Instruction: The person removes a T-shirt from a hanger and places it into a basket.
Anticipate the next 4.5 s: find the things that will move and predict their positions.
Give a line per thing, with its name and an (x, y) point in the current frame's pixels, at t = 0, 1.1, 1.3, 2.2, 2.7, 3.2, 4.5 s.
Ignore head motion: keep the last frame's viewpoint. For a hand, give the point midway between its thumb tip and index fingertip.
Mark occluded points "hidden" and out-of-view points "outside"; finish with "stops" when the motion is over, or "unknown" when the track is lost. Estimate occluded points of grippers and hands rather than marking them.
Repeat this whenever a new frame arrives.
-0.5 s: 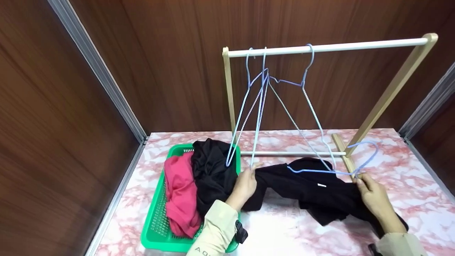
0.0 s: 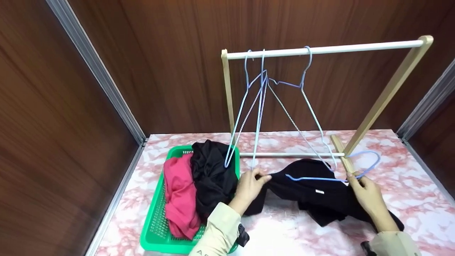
black T-shirt: (318, 193) (315, 198) (310, 203) (307, 207) (309, 211) (309, 207) (304, 210)
blue wire hanger: (340, 182) (327, 160) (326, 157) (312, 162) (312, 167) (323, 156) (363, 111)
left hand: (272, 174) (278, 176) (292, 182) (294, 200) (296, 205) (292, 196) (293, 213)
right hand: (353, 175) (347, 161) (343, 160) (323, 172) (325, 177) (339, 167) (378, 96)

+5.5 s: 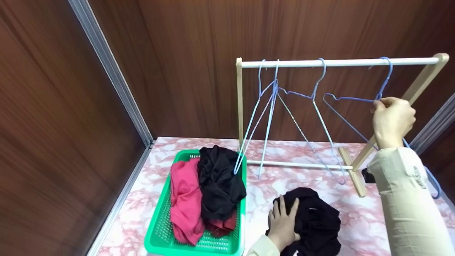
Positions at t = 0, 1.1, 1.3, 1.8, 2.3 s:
black T-shirt: (310, 220) (316, 222) (315, 218) (296, 206) (265, 197)
left hand: (303, 216) (305, 214) (304, 210) (287, 194) (256, 184)
right hand: (382, 95) (377, 108) (378, 108) (407, 111) (423, 133)

